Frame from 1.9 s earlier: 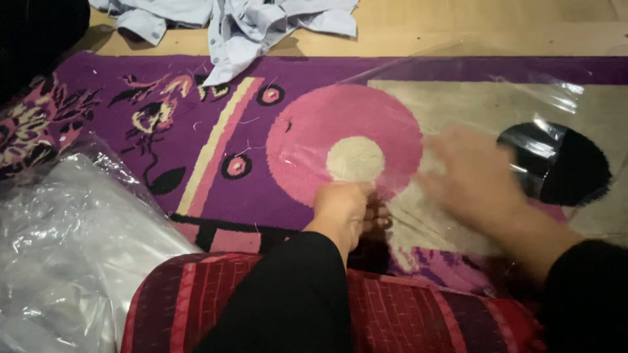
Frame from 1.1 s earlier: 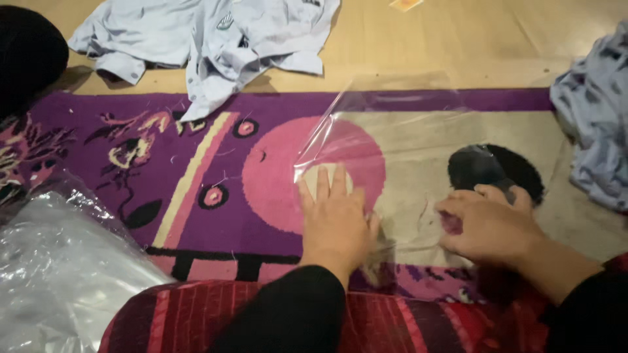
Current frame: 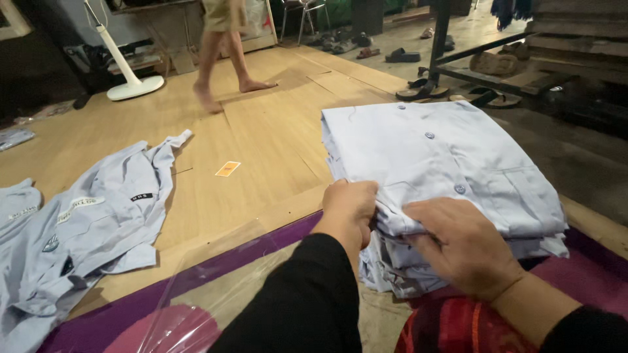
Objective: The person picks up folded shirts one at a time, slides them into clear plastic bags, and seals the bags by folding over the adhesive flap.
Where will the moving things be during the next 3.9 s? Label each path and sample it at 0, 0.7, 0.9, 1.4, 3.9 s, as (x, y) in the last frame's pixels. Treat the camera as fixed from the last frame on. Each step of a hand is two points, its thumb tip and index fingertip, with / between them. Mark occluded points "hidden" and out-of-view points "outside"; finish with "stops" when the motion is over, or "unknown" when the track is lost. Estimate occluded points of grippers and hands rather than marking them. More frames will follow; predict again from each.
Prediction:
folded light blue shirt: (442, 167) (412, 206) (409, 207) (381, 225) (247, 346)
left hand: (377, 185)/(372, 184) (326, 193)/(338, 202) (324, 214)/(322, 199) (291, 233)/(281, 206) outside
right hand: (415, 238)/(404, 214) (462, 211)/(491, 214) (467, 201)/(486, 203) (429, 199)/(448, 200) (314, 298)/(327, 263)

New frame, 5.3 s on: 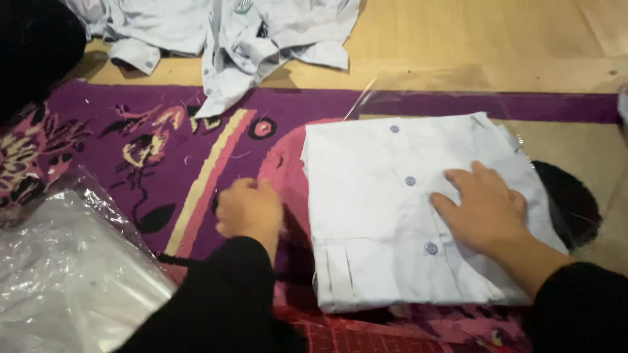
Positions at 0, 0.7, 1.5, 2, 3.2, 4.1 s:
clear plastic bag: (427, 98) (427, 98) (427, 98) (407, 185) (357, 161) (358, 152)
folded light blue shirt: (422, 211) (427, 217) (460, 198) (560, 194) (511, 212) (502, 216)
left hand: (264, 184)/(254, 187) (340, 186)/(323, 202) (477, 234)/(467, 223) (412, 219)/(384, 181) (361, 176)/(356, 164) (375, 162)/(378, 167)
right hand: (435, 195)/(447, 174) (493, 205)/(500, 201) (440, 192)/(450, 192) (584, 189)/(604, 194) (544, 202)/(534, 199) (564, 234)/(527, 224)

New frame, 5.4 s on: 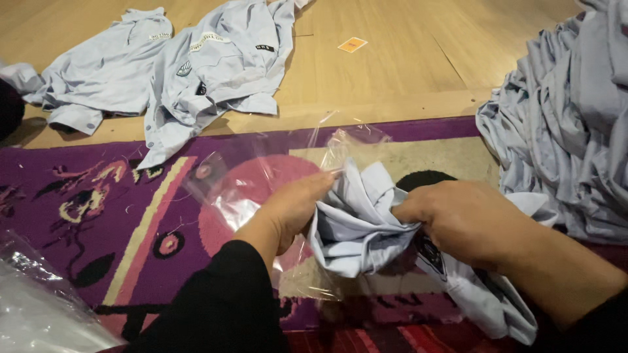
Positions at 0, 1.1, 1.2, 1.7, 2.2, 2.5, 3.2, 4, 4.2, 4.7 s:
clear plastic bag: (289, 186) (352, 171) (354, 167) (324, 144) (276, 172) (291, 186) (315, 189) (346, 176) (341, 172) (353, 197)
folded light blue shirt: (402, 235) (422, 234) (418, 220) (378, 218) (343, 229) (357, 224) (373, 265) (379, 238) (387, 221) (366, 221)
left hand: (333, 171)/(344, 172) (354, 184)/(368, 165) (352, 179)/(360, 167) (314, 141)/(370, 156) (231, 174)/(305, 177) (275, 206)/(300, 201) (306, 175)/(310, 179) (372, 217)/(323, 207) (321, 185)/(316, 193) (323, 221)/(364, 234)
right hand: (438, 225)/(411, 231) (445, 206)/(423, 183) (442, 196)/(420, 167) (394, 204)/(370, 167) (373, 239)/(335, 203) (384, 229)/(357, 195) (376, 256)/(331, 238) (394, 211)/(405, 153) (406, 198)/(409, 152) (384, 193)/(365, 168)

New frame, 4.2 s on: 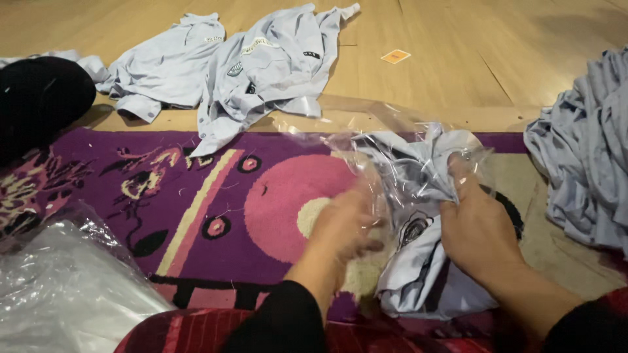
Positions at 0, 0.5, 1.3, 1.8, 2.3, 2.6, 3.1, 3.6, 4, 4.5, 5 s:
clear plastic bag: (392, 172) (397, 199) (406, 212) (399, 202) (398, 205) (405, 205) (386, 202) (392, 203) (396, 218) (385, 175) (391, 196)
folded light blue shirt: (427, 226) (406, 223) (404, 217) (394, 203) (391, 199) (398, 200) (380, 188) (386, 189) (393, 206) (380, 152) (387, 177)
left hand: (374, 181)/(360, 191) (364, 219)/(402, 236) (315, 230)/(335, 246) (319, 240)/(317, 261) (333, 251)/(316, 258) (334, 258)/(318, 261) (315, 249)/(314, 258) (315, 244)/(312, 257) (331, 262)/(325, 277) (321, 222)/(318, 225) (290, 224)/(292, 236)
right hand: (450, 204)/(454, 160) (429, 197)/(410, 172) (362, 289)/(355, 243) (386, 257)/(366, 230) (457, 249)/(463, 230) (439, 257)/(465, 251) (487, 222)/(491, 234) (471, 224)/(478, 239) (480, 264)/(505, 277) (469, 217)/(477, 222) (518, 237)/(517, 227)

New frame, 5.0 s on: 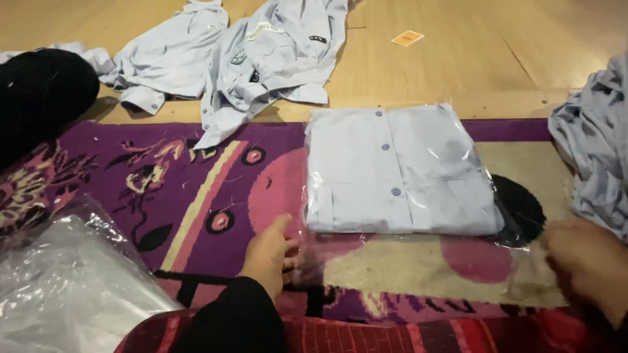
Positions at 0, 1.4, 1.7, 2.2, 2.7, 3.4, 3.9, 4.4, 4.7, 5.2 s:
clear plastic bag: (402, 191) (394, 235) (409, 220) (411, 216) (419, 209) (418, 204) (419, 213) stops
folded light blue shirt: (397, 172) (394, 230) (408, 211) (407, 199) (414, 184) (411, 183) (412, 189) stops
left hand: (296, 222)/(299, 235) (285, 235)/(281, 251) (312, 231)/(304, 231) (328, 235)/(320, 234) (315, 244)/(311, 253) (327, 268)/(328, 274) (327, 286)/(315, 286) (328, 275)/(331, 274) (328, 268)/(332, 269) (322, 272)/(324, 275)
right hand: (540, 232)/(539, 222) (469, 200)/(478, 196) (473, 170)/(481, 175) (478, 200)/(490, 197) (517, 245)/(532, 251) (457, 255)/(482, 217) (352, 290)/(346, 277) (334, 293)/(324, 280) (340, 293)/(330, 286) (333, 294)/(342, 299)

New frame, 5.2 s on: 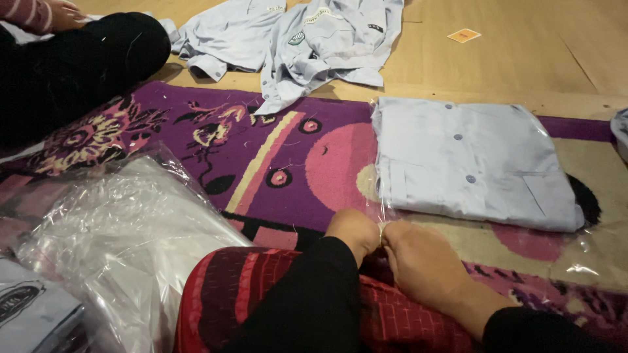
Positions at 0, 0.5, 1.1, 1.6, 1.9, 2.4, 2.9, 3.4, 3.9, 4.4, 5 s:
clear plastic bag: (476, 186) (477, 184) (475, 186) (476, 186) (477, 187) (478, 181) (476, 187) (480, 184) (481, 186) (476, 189) (489, 191)
left hand: (364, 236)/(364, 240) (365, 234)/(364, 244) (355, 245)/(359, 251) (360, 244)/(360, 248) (358, 252)/(357, 253) (363, 243)/(360, 241) (446, 297)/(437, 236) (437, 304)/(438, 234) (565, 334)/(513, 297) (548, 297)/(542, 274) (480, 274)/(484, 251)
right hand: (386, 245)/(394, 251) (387, 246)/(376, 237) (382, 248)/(386, 255) (388, 252)/(387, 254) (385, 255)/(392, 260) (488, 234)/(472, 235) (487, 273)/(500, 282) outside/(627, 243) (595, 277)/(626, 300) (615, 296)/(621, 277) outside

